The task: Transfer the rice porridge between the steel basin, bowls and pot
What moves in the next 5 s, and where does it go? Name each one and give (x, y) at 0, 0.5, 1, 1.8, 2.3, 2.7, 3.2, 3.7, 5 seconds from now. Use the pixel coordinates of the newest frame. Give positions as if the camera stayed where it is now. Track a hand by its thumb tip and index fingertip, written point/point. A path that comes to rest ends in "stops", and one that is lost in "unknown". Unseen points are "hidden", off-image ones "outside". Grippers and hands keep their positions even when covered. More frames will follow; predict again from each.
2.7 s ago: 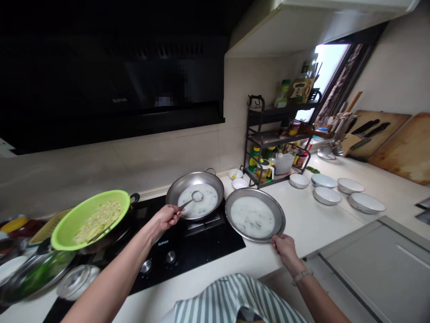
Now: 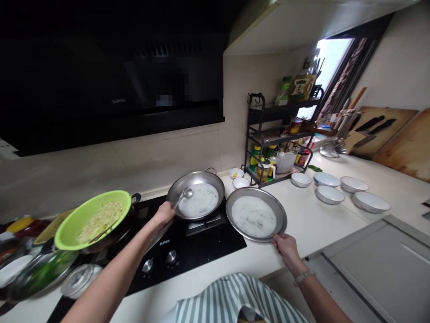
steel ladle: (182, 196) (192, 201) (195, 199) (205, 198) (232, 210) (236, 209) (215, 194) (192, 200) (197, 202)
left hand: (179, 209)/(179, 208) (181, 211)/(183, 209) (181, 210)/(184, 207) (190, 208)/(194, 206) (217, 222)/(221, 221) (221, 234)/(227, 230) (203, 212)/(204, 209) (190, 210)/(187, 209) (184, 213)/(187, 209)

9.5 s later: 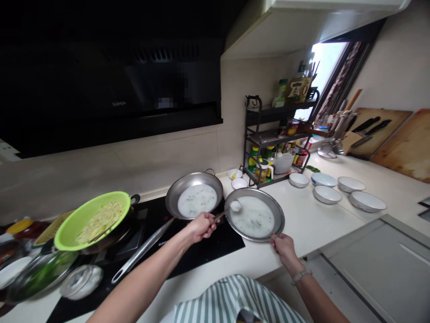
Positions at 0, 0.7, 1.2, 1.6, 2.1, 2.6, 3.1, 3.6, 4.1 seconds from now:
steel ladle: (228, 210) (217, 197) (191, 201) (195, 202) (196, 202) (206, 200) (231, 212) (232, 206) (179, 197)
left hand: (216, 222)/(218, 221) (206, 215)/(209, 212) (188, 211)/(186, 211) (183, 213)/(185, 209) (183, 212)/(186, 208) (191, 211)/(194, 208) (219, 224)/(221, 225) (218, 223)/(221, 223) (177, 209)/(176, 210)

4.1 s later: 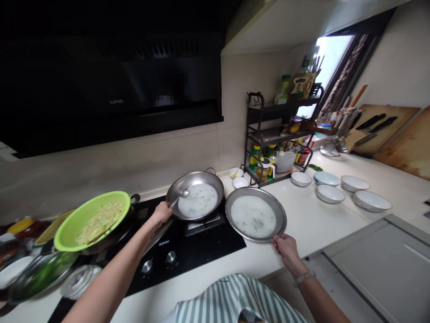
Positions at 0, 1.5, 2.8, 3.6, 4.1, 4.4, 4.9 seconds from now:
steel ladle: (179, 196) (204, 201) (203, 193) (197, 205) (192, 202) (195, 201) (199, 200)
left hand: (177, 209)/(176, 209) (190, 212)/(193, 209) (194, 209)/(194, 208) (183, 214)/(185, 212) (182, 212)/(184, 210) (182, 213)/(184, 209) (185, 212)/(188, 208)

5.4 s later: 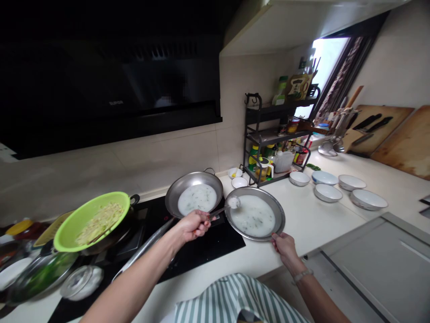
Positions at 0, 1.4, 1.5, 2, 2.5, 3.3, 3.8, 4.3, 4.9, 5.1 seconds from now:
steel ladle: (226, 207) (187, 198) (190, 199) (196, 200) (205, 201) (234, 206) (216, 198) (206, 201) (195, 204) (198, 204)
left hand: (211, 221)/(213, 219) (184, 206)/(184, 204) (183, 207)/(185, 204) (185, 211)/(188, 207) (191, 212)/(194, 208) (218, 232)/(224, 230) (204, 217)/(206, 215) unknown

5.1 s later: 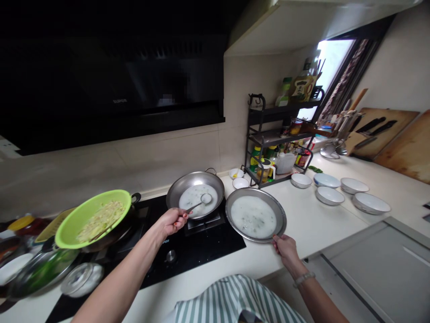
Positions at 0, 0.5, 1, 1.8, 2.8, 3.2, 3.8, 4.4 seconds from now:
steel ladle: (200, 204) (213, 201) (234, 209) (182, 198) (201, 204) (202, 203) (221, 202) (236, 208)
left hand: (187, 215)/(189, 211) (198, 215)/(202, 211) (220, 232)/(225, 232) (177, 213)/(177, 213) (188, 215)/(191, 212) (188, 214)/(191, 210) (206, 215)/(209, 213) (225, 231)/(227, 229)

